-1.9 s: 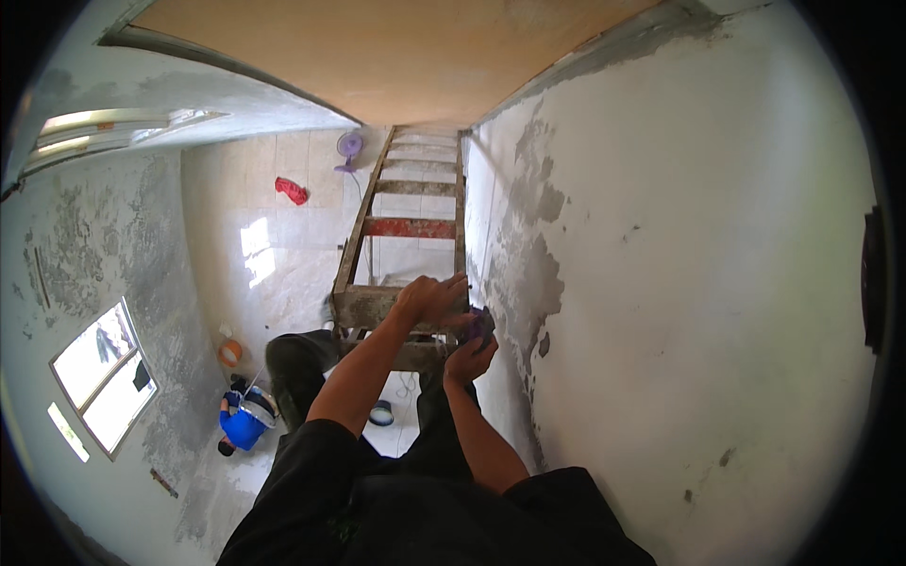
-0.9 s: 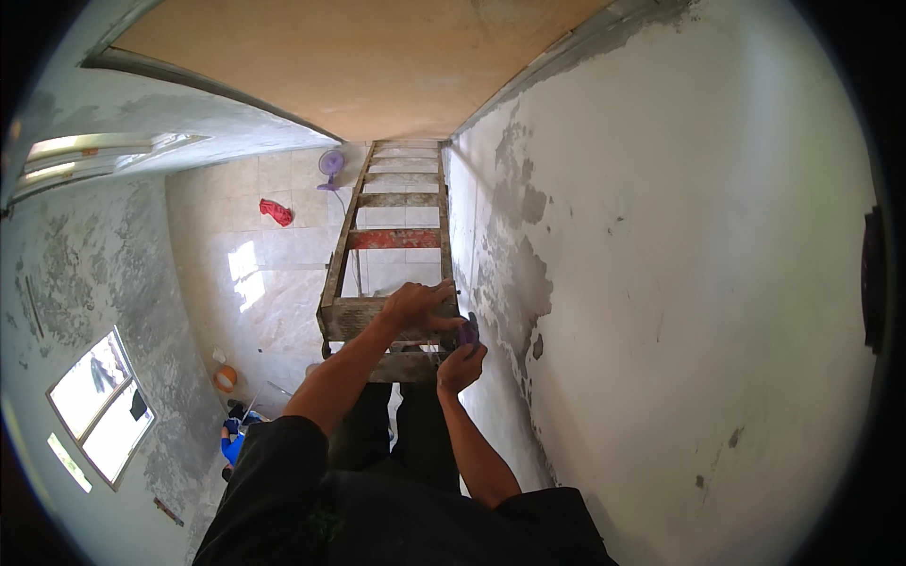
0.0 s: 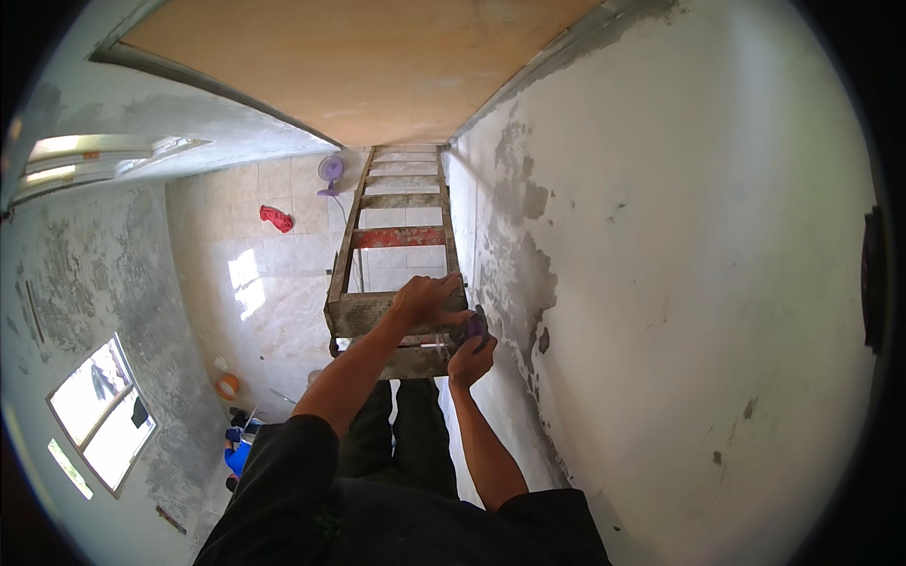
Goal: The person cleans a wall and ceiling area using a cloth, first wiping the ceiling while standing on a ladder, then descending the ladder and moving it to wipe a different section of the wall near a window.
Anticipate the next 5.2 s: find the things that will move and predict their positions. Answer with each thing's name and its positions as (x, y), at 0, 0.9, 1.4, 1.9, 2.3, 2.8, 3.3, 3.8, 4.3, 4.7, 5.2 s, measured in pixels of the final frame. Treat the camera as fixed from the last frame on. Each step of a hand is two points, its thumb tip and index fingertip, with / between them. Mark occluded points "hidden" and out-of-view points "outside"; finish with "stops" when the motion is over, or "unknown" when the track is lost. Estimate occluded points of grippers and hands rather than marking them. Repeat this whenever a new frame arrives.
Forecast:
purple and grey cloth: (476, 327) (479, 327) (482, 325) (481, 324) (481, 325) (489, 324) (500, 326) (520, 310) (484, 298) (479, 308) (476, 312)
left hand: (469, 318)/(452, 282) (441, 297)/(433, 281) (348, 304)/(344, 311) (351, 308)/(348, 316) (352, 308)/(350, 313) (355, 309)/(354, 312) (363, 313)/(358, 312) (367, 307)/(359, 305) (359, 292)/(352, 288) (349, 285)/(347, 287) (341, 290)/(341, 292)
right hand: (480, 336)/(483, 333) (486, 330)/(489, 328) (488, 328)/(492, 326) (490, 328)/(494, 326) (491, 327)/(493, 325) (496, 329)/(499, 327) (511, 327)/(511, 326) (537, 311)/(541, 307) (503, 298)/(507, 292) (471, 309)/(490, 299) (467, 315)/(483, 305)

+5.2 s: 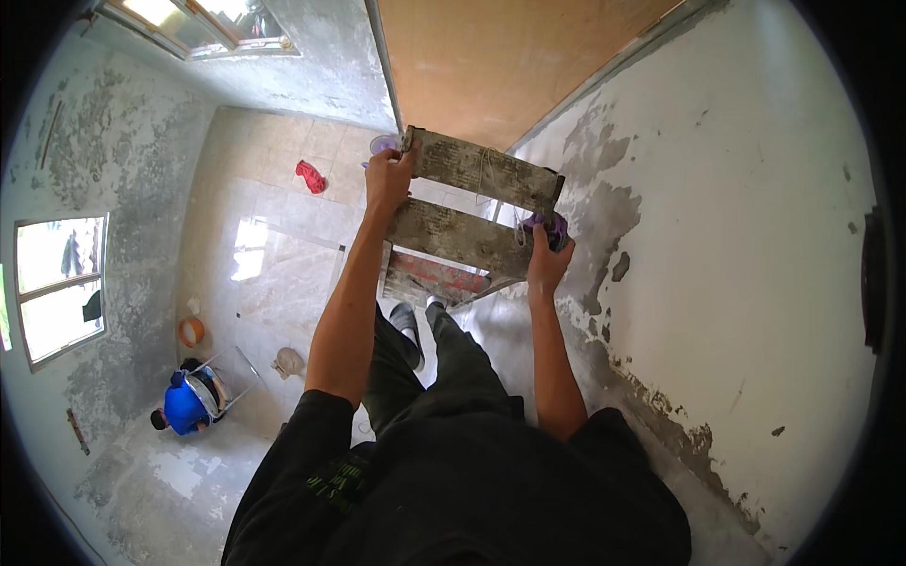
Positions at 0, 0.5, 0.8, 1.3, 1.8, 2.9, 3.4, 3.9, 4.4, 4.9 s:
purple and grey cloth: (546, 229) (548, 231) (548, 231) (548, 232) (566, 230) (595, 229) (598, 220) (590, 248) (630, 235) (640, 230)
left hand: (417, 144)/(406, 163) (415, 148)/(403, 167) (416, 152)/(406, 167) (407, 190)/(411, 188) (385, 165)/(404, 155) (379, 134)/(391, 125) (385, 141)/(403, 133) (380, 163)/(400, 146) (372, 174)/(400, 157) (358, 190)/(396, 176)
right hand: (538, 225)/(552, 229) (539, 226)/(554, 232) (537, 229)/(552, 232) (545, 239)/(553, 230) (568, 218)/(560, 196) (586, 227)/(587, 202) (575, 217)/(592, 194) (578, 243)/(587, 221) (612, 220)/(612, 198) (621, 218)/(621, 195)

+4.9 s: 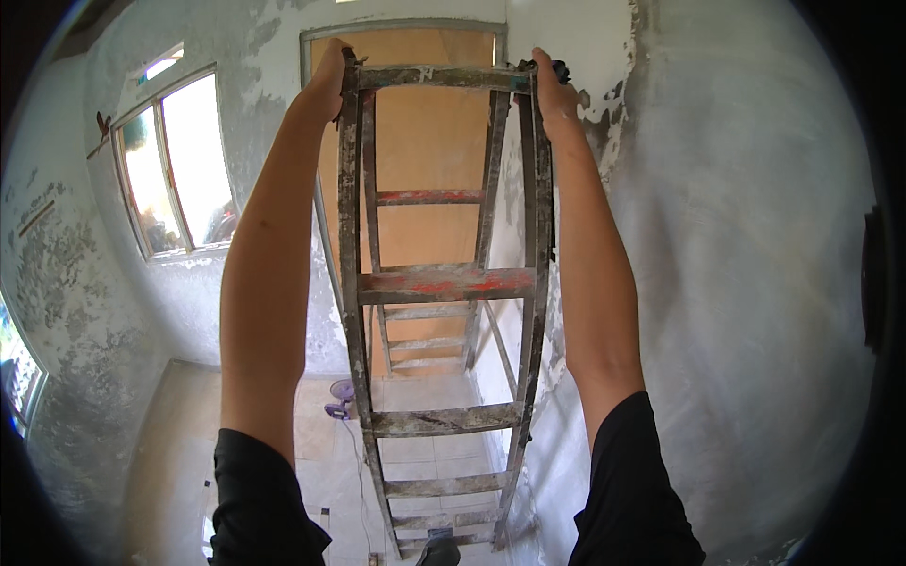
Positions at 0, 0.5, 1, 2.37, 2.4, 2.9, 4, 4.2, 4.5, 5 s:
purple and grey cloth: (559, 72) (554, 71) (538, 79) (542, 403) (542, 405) (549, 408) (540, 409) (545, 412) (546, 414) (390, 513)
left hand: (350, 42)/(373, 58) (353, 42)/(377, 62) (352, 57)/(376, 75) (367, 359)/(351, 342) (367, 360)/(352, 342) (366, 358)/(354, 338) (365, 358)/(359, 341) (366, 364)/(357, 345) (380, 404)/(353, 377) (327, 563)/(313, 553)
right hand: (536, 59)/(535, 81) (531, 57)/(536, 86) (521, 61)/(535, 94) (542, 401)/(538, 396) (542, 402)/(538, 396) (546, 407)/(543, 396) (530, 406)/(541, 403) (536, 412)/(543, 411) (536, 414)/(542, 412) (393, 519)/(393, 511)

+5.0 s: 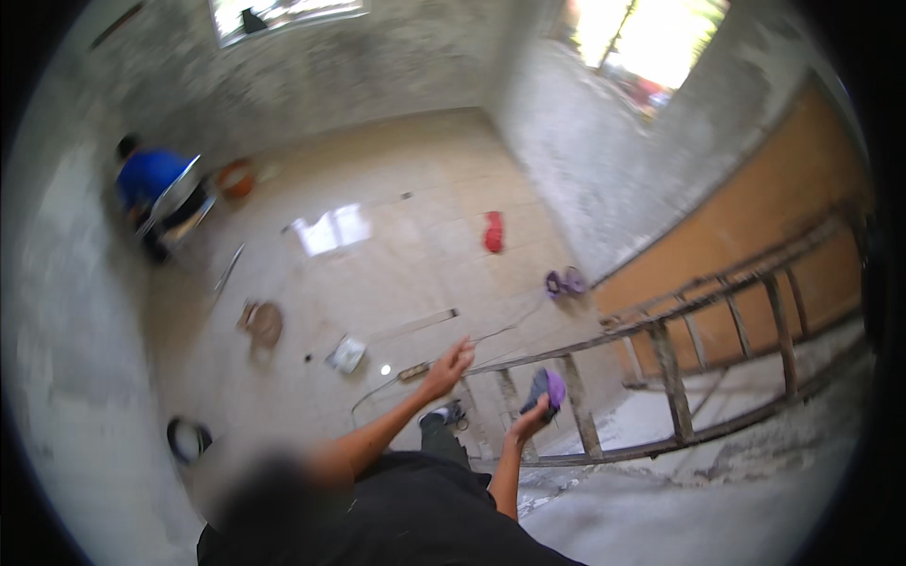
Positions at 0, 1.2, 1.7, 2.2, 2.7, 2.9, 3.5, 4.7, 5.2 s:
purple and grey cloth: (546, 392) (280, 450) (246, 446) (186, 461) (165, 458) (156, 454) (156, 457) (206, 428) (197, 431)
left hand: (467, 358)/(464, 339) (263, 472)/(279, 457) (234, 449)/(246, 444) (182, 468)/(189, 463) (166, 468)/(172, 467) (161, 463)/(167, 464) (156, 460)/(164, 464) (204, 436)/(212, 431) (198, 432)/(201, 428)
right hand: (546, 398)/(545, 392) (272, 448)/(277, 442) (236, 445)/(239, 436) (174, 453)/(182, 447) (155, 448)/(157, 444) (143, 448)/(145, 446) (150, 449)/(152, 458) (205, 431)/(205, 432) (193, 434)/(196, 432)

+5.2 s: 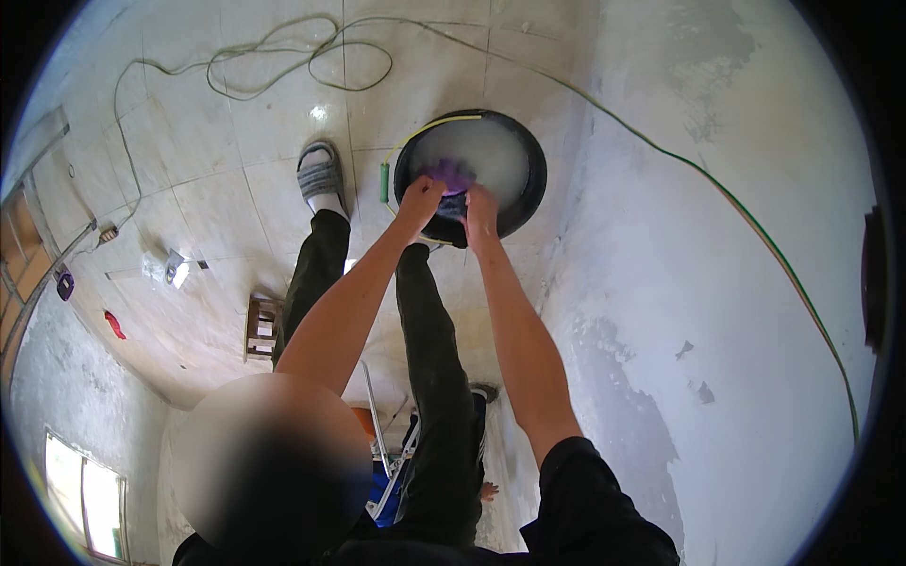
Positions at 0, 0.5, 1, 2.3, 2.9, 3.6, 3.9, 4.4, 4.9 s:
purple and grey cloth: (452, 187) (447, 228) (463, 238) (494, 220) (491, 227) (511, 225) (482, 231) (489, 238) (521, 359)
left hand: (446, 187)/(441, 189) (459, 193)/(435, 187) (473, 208)/(477, 218) (508, 211)/(503, 210) (494, 197)/(488, 206) (534, 216)/(521, 223) (476, 171)/(477, 202) (490, 200)/(485, 205) (526, 401)/(514, 373)
right hand: (467, 186)/(460, 184) (465, 252)/(450, 234) (496, 218)/(494, 206) (506, 208)/(489, 209) (495, 209)/(490, 227) (515, 209)/(489, 212) (493, 206)/(484, 219) (515, 214)/(497, 234) (562, 333)/(529, 318)

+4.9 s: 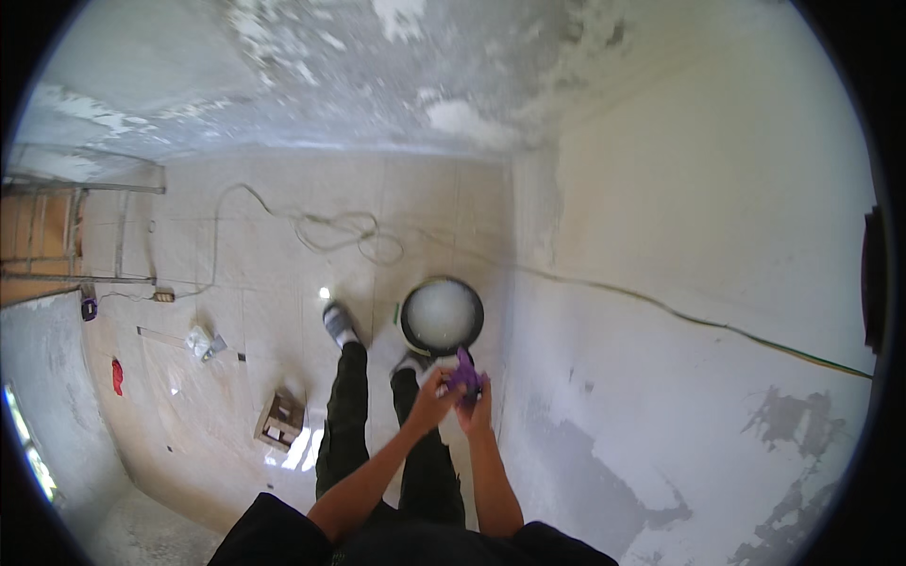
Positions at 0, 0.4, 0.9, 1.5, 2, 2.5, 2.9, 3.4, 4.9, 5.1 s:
purple and grey cloth: (463, 381) (484, 396) (250, 372) (140, 350) (95, 307) (76, 326) (59, 323) (59, 344) (38, 387) (33, 385)
left hand: (464, 387)/(457, 375) (473, 422)/(473, 399) (260, 396)/(249, 372) (134, 366)/(138, 353) (88, 345)/(92, 337) (75, 367)/(82, 358) (59, 365)/(65, 357) (56, 366)/(62, 361) (45, 399)/(47, 395) (42, 398)/(45, 394)
right hand: (486, 375)/(468, 370) (512, 381)/(489, 362) (257, 356)/(243, 342) (137, 335)/(138, 346) (86, 297)/(93, 309) (68, 318)/(75, 329) (53, 318)/(59, 326) (53, 339)/(60, 346) (35, 382)/(38, 386) (31, 382)/(34, 385)

